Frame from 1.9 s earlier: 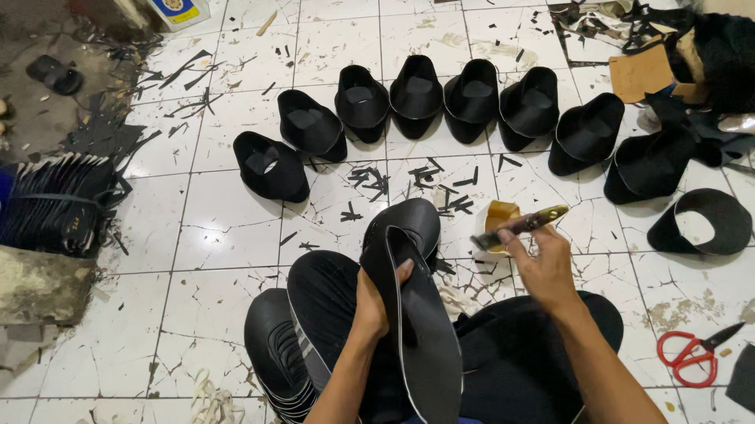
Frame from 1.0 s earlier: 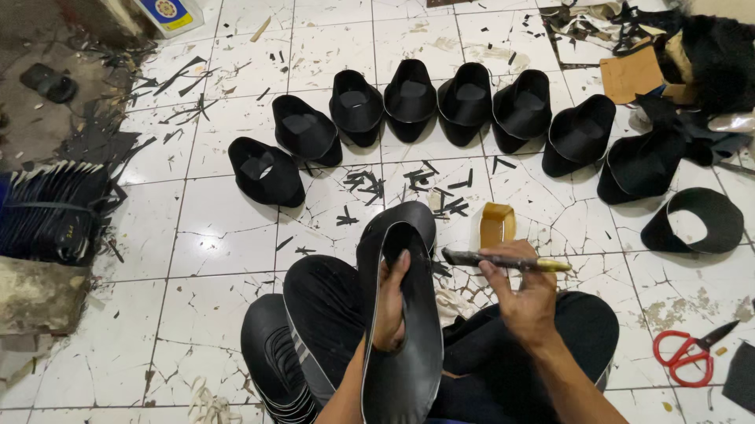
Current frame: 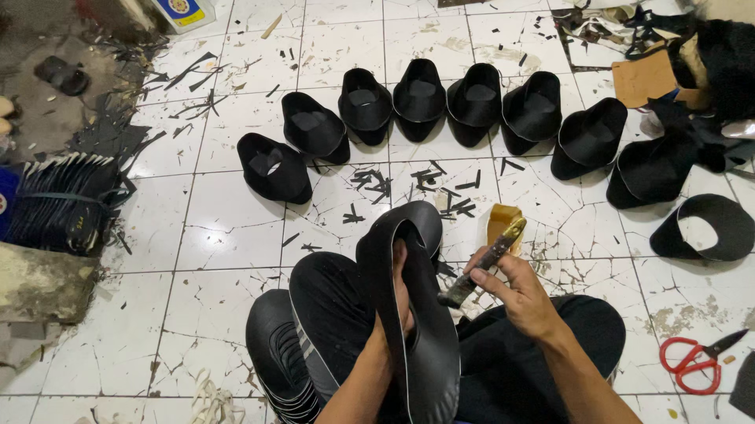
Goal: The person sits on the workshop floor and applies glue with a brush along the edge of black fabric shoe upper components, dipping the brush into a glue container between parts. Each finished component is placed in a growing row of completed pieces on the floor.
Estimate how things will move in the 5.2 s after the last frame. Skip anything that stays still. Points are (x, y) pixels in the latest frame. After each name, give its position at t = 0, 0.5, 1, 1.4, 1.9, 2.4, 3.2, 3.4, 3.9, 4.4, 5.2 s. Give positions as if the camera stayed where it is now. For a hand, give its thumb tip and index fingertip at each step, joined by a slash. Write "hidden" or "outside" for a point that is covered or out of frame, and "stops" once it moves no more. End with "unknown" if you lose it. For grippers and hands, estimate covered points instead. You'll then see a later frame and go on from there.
glue brush with yellow-tipped handle: (485, 261) (491, 276) (519, 243) (469, 249) (498, 281) (535, 221) (504, 238) (477, 244) (490, 274) (510, 256) (499, 279)
black fabric shoe upper: (409, 316) (407, 296) (404, 297) (409, 296) (376, 272) (375, 335) (386, 324) (386, 325) (377, 323) (393, 320) (403, 303)
left hand: (398, 248)/(412, 240) (369, 249)/(379, 244) (426, 281)/(433, 283) (433, 285)/(434, 290) (401, 274)/(403, 273) (421, 303)/(426, 297) (429, 296)/(439, 312) (430, 293)/(431, 314) (412, 276)/(426, 287) (430, 287)/(412, 317) (415, 272)/(406, 273)
right hand: (474, 274)/(468, 278) (464, 306)/(482, 257) (493, 254)/(489, 242) (456, 258)/(455, 248) (480, 288)/(481, 276) (520, 224)/(521, 218) (484, 250)/(486, 240) (464, 254)/(461, 243) (477, 291)/(472, 287) (486, 262)/(489, 249) (478, 285)/(476, 275)

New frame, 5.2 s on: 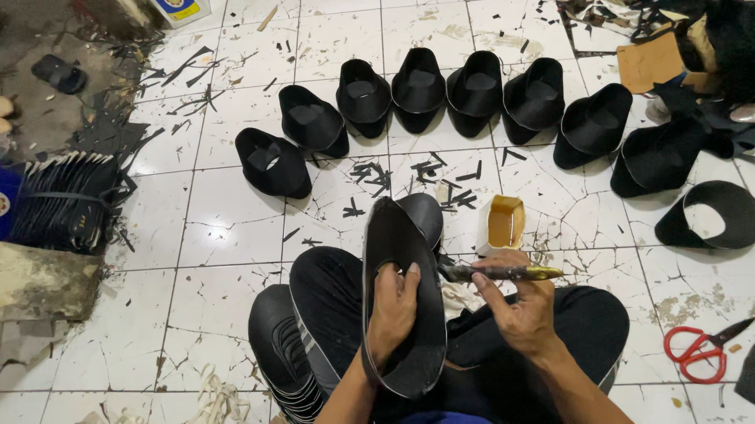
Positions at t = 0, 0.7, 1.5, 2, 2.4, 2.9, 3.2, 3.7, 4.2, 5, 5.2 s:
glue brush with yellow-tipped handle: (500, 272) (480, 304) (492, 221) (530, 288) (635, 300) (599, 314) (600, 314) (590, 309) (591, 247) (555, 241) (559, 244)
black fabric shoe upper: (403, 297) (400, 278) (402, 300) (441, 255) (574, 249) (715, 226) (738, 216) (728, 218) stops
black fabric shoe upper: (422, 214) (422, 214) (422, 214) (422, 214) (422, 214) (422, 214) (422, 214) (422, 214) (422, 214) (392, 251) (397, 244)
left hand: (416, 266)/(406, 267) (400, 240)/(401, 257) (450, 307)/(448, 301) (439, 222)/(438, 225) (545, 208)/(558, 215) (721, 221)/(751, 212) (711, 215)/(749, 218) (501, 252)/(514, 241) (305, 277)/(305, 258) (423, 249)/(421, 233) (434, 256)/(420, 251)
right hand: (478, 278)/(477, 268) (463, 316)/(466, 311) (478, 226)/(477, 213) (466, 323)/(545, 269) (554, 315)/(662, 292) (572, 296)/(633, 303) (578, 292)/(634, 301) (563, 303)/(619, 308) (557, 254)/(611, 236) (535, 249)/(575, 216) (538, 249)/(579, 218)

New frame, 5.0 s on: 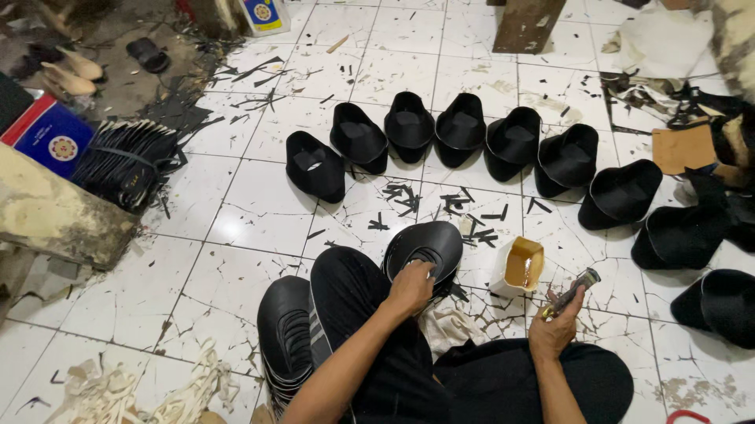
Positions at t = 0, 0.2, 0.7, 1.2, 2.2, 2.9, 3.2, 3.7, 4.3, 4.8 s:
glue brush with yellow-tipped handle: (570, 294) (574, 298) (575, 301) (602, 324) (517, 323) (528, 317) (492, 305) (511, 291) (506, 293) (502, 296)
black fabric shoe upper: (425, 253) (424, 254) (456, 274) (513, 331) (428, 344) (424, 247) (435, 249) (449, 282) (439, 251) (407, 253)
left hand: (439, 275)/(439, 260) (446, 287)/(433, 279) (422, 260)/(438, 263) (456, 347)/(454, 337) (485, 344)/(460, 307) (451, 285)/(463, 255) (457, 289)/(466, 255) (461, 294)/(452, 236) (457, 282)/(449, 231) (446, 288)/(458, 248)
right hand: (549, 299)/(594, 274) (552, 299)/(598, 276) (546, 303)/(593, 289) (537, 329)/(616, 305) (476, 353)/(533, 304) (505, 320)/(505, 295) (478, 308)/(472, 286) (484, 288)/(485, 275) (491, 303)/(489, 283) (479, 306)/(478, 289)

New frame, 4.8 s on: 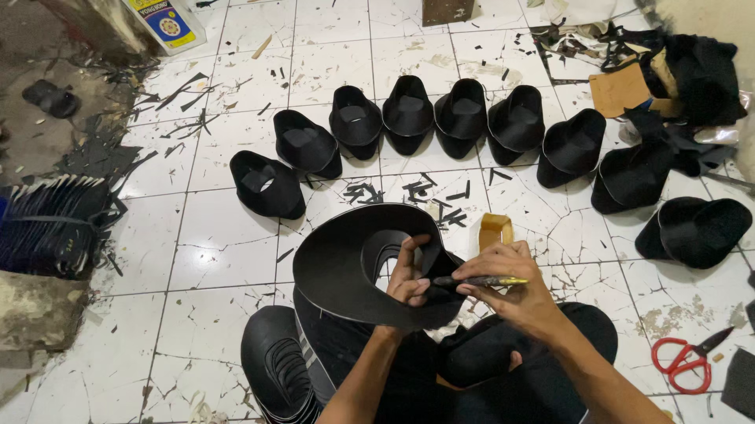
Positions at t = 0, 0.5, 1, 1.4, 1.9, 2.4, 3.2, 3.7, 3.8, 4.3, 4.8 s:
glue brush with yellow-tipped handle: (479, 281) (524, 264) (479, 258) (523, 235) (497, 245) (508, 250) (504, 276) (489, 287) (504, 285) (489, 284) (511, 233)
black fabric shoe upper: (375, 266) (388, 273) (445, 316) (420, 272) (382, 292) (373, 278) (394, 262) (422, 314) (427, 336) (435, 344) (419, 346)
left hand: (424, 284)/(428, 240) (418, 259)/(405, 230) (452, 282)/(428, 264) (447, 287)/(437, 288) (407, 285)/(417, 294) (409, 287)/(422, 286) (431, 286)/(440, 297) (415, 282)/(412, 287) (419, 282)/(418, 286) (421, 277)/(423, 280) (408, 278)/(402, 266)
right hand: (459, 297)/(455, 279) (507, 272)/(500, 262) (459, 300)/(476, 238) (513, 238)/(509, 228) (491, 248)/(490, 240) (501, 259)/(504, 255) (485, 282)/(488, 268) (479, 299)/(477, 288) (480, 293)/(481, 282) (472, 290)/(474, 280) (498, 239)/(502, 232)

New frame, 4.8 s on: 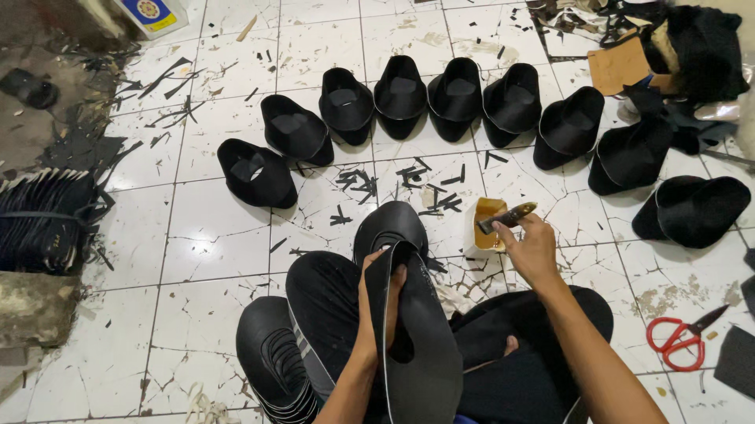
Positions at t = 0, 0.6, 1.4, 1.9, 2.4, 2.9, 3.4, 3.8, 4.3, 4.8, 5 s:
glue brush with yellow-tipped handle: (507, 218) (502, 234) (495, 254) (495, 292) (490, 227) (506, 233) (475, 244) (494, 272) (512, 286) (503, 288) (495, 297)
black fabric shoe upper: (415, 333) (385, 331) (421, 327) (406, 322) (412, 350) (405, 299) (407, 298) (378, 289) (373, 298) (360, 311) (368, 334)
left hand: (402, 266)/(397, 254) (388, 265)/(401, 263) (410, 269)/(419, 263) (400, 274)/(404, 267) (434, 373)/(438, 373) (419, 286)/(423, 275) (425, 284)/(427, 274) (400, 267)/(400, 263) (416, 288)/(417, 291) (404, 284)/(406, 290) (394, 276)/(394, 265)
right hand: (493, 224)/(498, 216) (491, 246)/(497, 242) (471, 262)/(467, 253) (488, 307)/(481, 306) (483, 232)/(487, 224) (490, 245)/(485, 242) (461, 260)/(457, 252) (482, 291)/(475, 281) (488, 288)/(487, 275) (481, 293)/(480, 282) (480, 305)/(477, 295)

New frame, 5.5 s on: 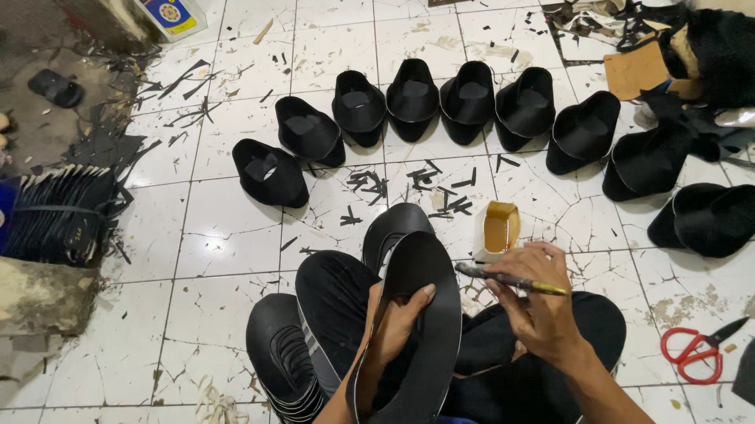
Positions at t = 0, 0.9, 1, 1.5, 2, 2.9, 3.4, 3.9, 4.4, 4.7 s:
glue brush with yellow-tipped handle: (510, 279) (504, 230) (514, 229) (502, 277) (490, 307) (493, 316) (484, 254) (536, 288) (517, 268) (486, 248)
black fabric shoe upper: (409, 327) (364, 315) (370, 312) (406, 309) (394, 301) (411, 289) (409, 306) (373, 267) (446, 221) (417, 205)
left hand: (432, 287)/(433, 287) (410, 303)/(412, 290) (407, 294)/(407, 290) (432, 281)/(420, 303) (407, 264)/(406, 283) (407, 254)/(410, 258) (429, 274)/(418, 292) (376, 231)/(376, 242) (414, 242)/(425, 222) (398, 246)/(410, 242)
right hand: (486, 283)/(486, 270) (496, 236)/(502, 231) (504, 235)/(509, 233) (475, 281)/(477, 270) (467, 314)/(465, 306) (478, 333)/(475, 326) (469, 260)/(467, 250) (508, 298)/(503, 285) (455, 302)/(501, 250) (432, 283)/(501, 230)

